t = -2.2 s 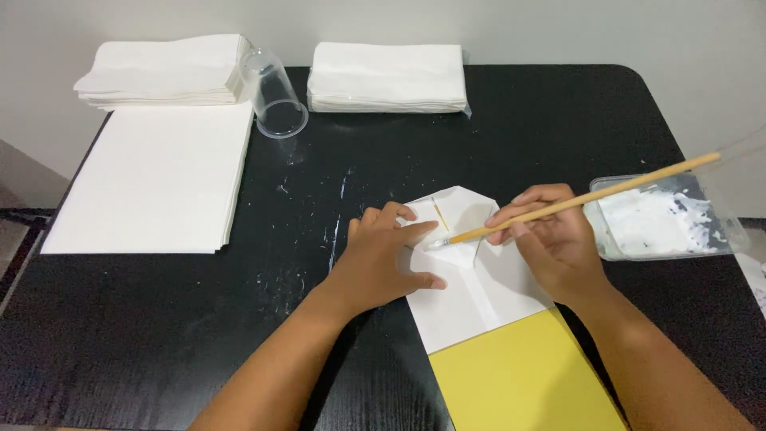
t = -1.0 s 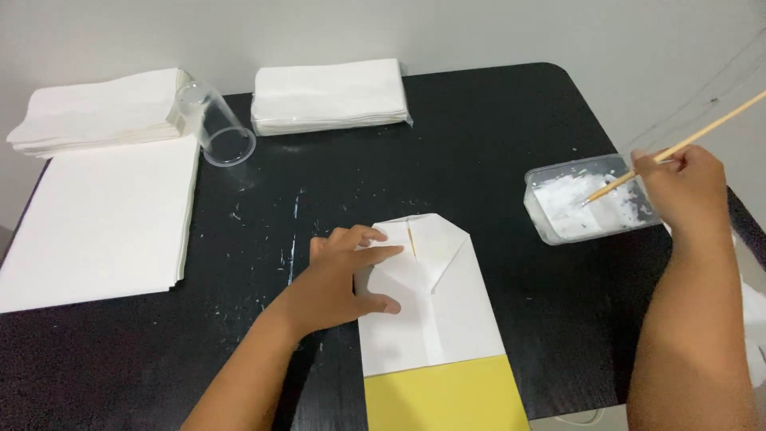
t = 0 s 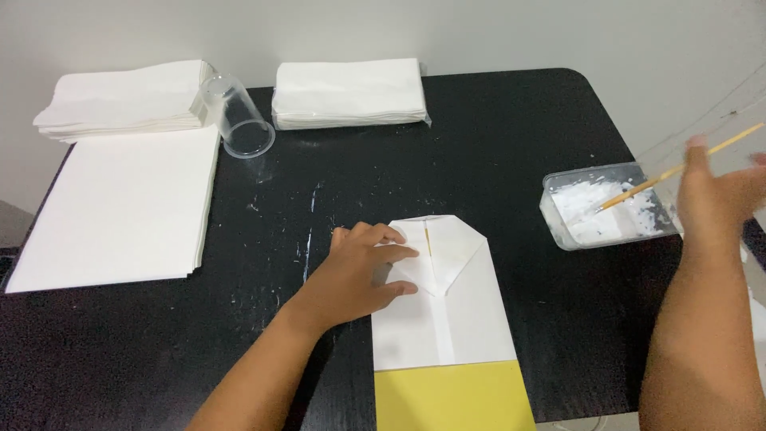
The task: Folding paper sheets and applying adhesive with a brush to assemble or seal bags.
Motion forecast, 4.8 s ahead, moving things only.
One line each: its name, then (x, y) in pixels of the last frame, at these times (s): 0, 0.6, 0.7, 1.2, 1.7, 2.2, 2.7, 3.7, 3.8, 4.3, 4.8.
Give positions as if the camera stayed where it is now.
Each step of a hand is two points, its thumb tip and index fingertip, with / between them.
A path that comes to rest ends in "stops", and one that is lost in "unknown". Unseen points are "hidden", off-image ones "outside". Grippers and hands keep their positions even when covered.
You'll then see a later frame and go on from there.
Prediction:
left hand: (412, 293)/(418, 260) (411, 283)/(417, 256) (411, 283)/(416, 257) (410, 270)/(415, 255) (407, 265)/(420, 242) (409, 271)/(423, 255) (422, 267)/(426, 247) (406, 278)/(401, 271) (405, 274)/(397, 269) (430, 298)/(422, 247) (406, 280)/(398, 266)
right hand: (701, 141)/(743, 167) (479, 275)/(454, 232) (477, 280)/(451, 233) (456, 276)/(449, 241) (454, 263)/(450, 226) (454, 262)/(448, 234) (450, 260)/(438, 242) (455, 265)/(446, 256) (457, 265)/(448, 258) (453, 264)/(442, 247) (458, 263)/(447, 246)

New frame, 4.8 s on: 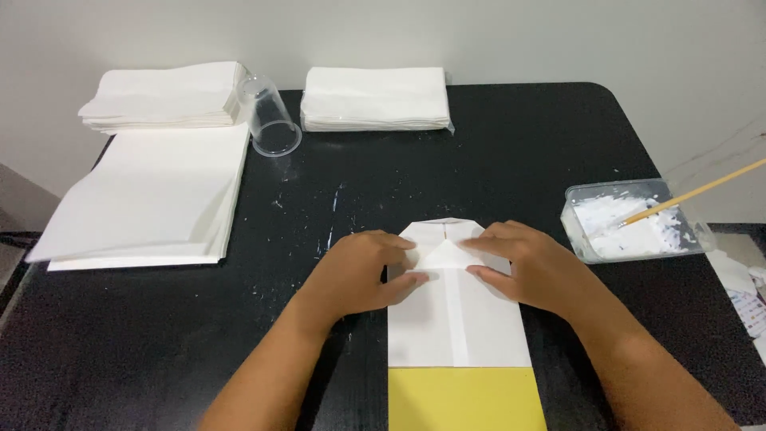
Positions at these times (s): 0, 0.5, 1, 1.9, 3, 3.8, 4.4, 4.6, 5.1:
wooden glue brush: (695, 192) (695, 192) (695, 192) (695, 192) (724, 170) (728, 183) (714, 177) (705, 180) (716, 188)
white folded paper bag: (455, 296) (454, 295) (455, 296) (454, 297) (454, 302) (440, 302) stops
yellow card template: (464, 401) (464, 401) (464, 401) (464, 401) (464, 401) (437, 406) stops
left hand: (423, 280)/(415, 267) (428, 288)/(420, 269) (437, 298)/(429, 264) (427, 270)/(420, 272) (430, 280)/(435, 264) (434, 292)/(442, 252) (446, 295)/(451, 245) (450, 296)/(451, 242) (455, 297)/(452, 242)
right hand: (475, 267)/(464, 250) (472, 268)/(463, 253) (465, 275)/(453, 254) outside/(765, 158) (727, 157)/(722, 155) outside/(760, 149) (731, 149)/(734, 148) (735, 148)/(738, 146) outside/(752, 178)

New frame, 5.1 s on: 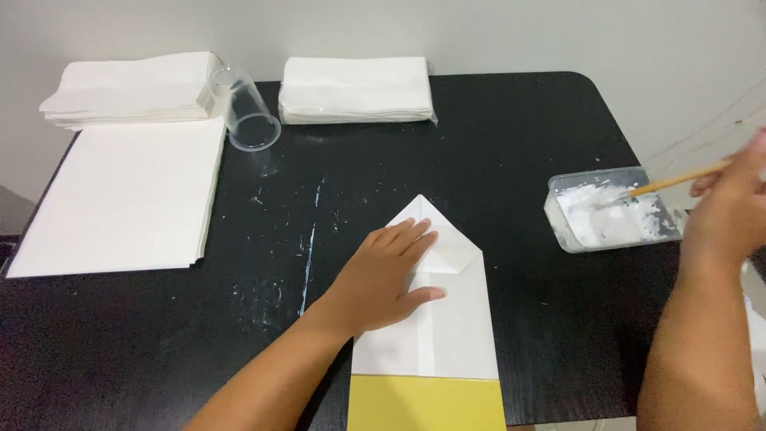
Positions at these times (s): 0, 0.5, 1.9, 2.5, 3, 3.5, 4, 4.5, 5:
wooden glue brush: (694, 175) (645, 161) (551, 187) (531, 182) (541, 180) (550, 181) (556, 184) (557, 180) (571, 183)
right hand: (749, 150)/(727, 164) (706, 140)/(699, 138) (513, 188)/(515, 184) (500, 180)/(507, 181) (509, 177)/(515, 179) (519, 177)/(523, 169) (523, 180)/(530, 170) (526, 178)/(533, 167) (538, 179)/(545, 168)

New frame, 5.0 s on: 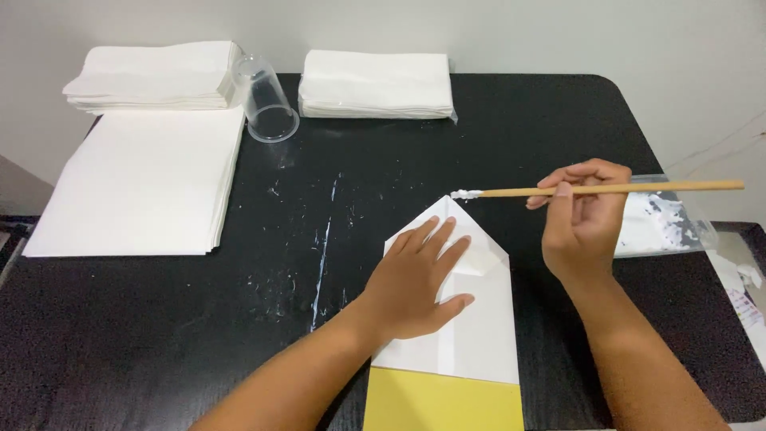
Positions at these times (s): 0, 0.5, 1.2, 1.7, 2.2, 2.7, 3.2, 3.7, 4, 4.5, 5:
wooden glue brush: (597, 189) (590, 196) (581, 200) (573, 203) (577, 206) (586, 214) (599, 217) (607, 220) (619, 197) (568, 187) (580, 187)
right hand: (563, 183)/(571, 173) (561, 184)/(570, 172) (547, 191)/(549, 187) (540, 195)/(540, 203) (544, 202)/(544, 210) (550, 208)/(546, 214) (558, 212)/(559, 223) (568, 213)/(563, 215) (578, 188)/(588, 184) (542, 183)/(548, 174) (552, 182)/(556, 172)

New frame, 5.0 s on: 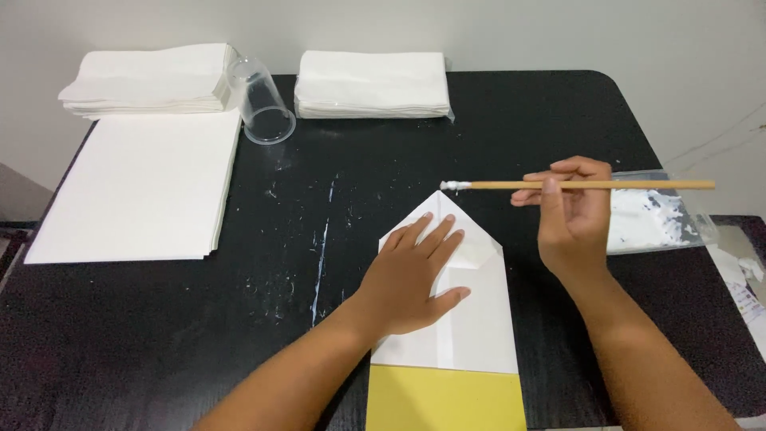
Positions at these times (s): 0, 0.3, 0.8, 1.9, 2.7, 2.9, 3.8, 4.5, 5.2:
wooden glue brush: (578, 184) (613, 190) (717, 193) hidden (698, 194) stops
left hand: (466, 292)/(460, 238) (465, 292)/(461, 235) (461, 276)/(455, 226) (409, 223)/(410, 205) (425, 255)/(406, 211) (426, 252)/(407, 207) (425, 268)/(433, 221) (431, 270)/(434, 244) (429, 268)/(413, 225)
right hand: (550, 180)/(554, 170) (576, 183)/(586, 168) (743, 168)/(741, 184) unknown

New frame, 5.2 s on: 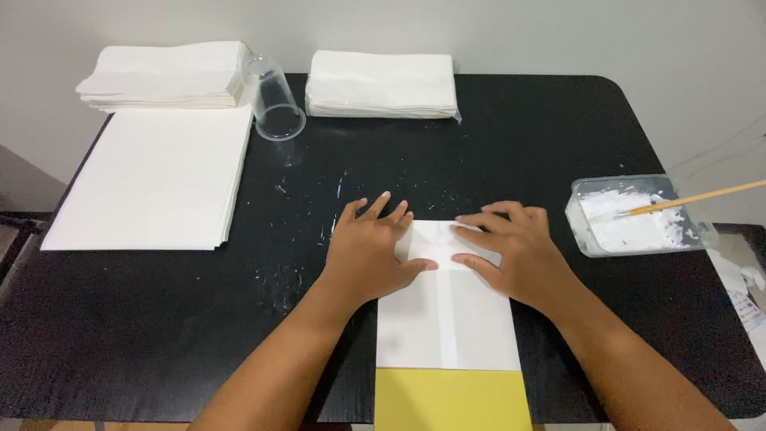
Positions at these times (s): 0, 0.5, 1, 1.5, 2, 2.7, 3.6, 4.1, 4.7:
left hand: (434, 264)/(419, 222) (434, 262)/(424, 222) (431, 253)/(428, 206) (444, 292)/(432, 190) (447, 288)/(428, 187) (438, 275)/(439, 252) (425, 262)/(414, 226) (419, 250)/(414, 232) (425, 258)/(429, 235)

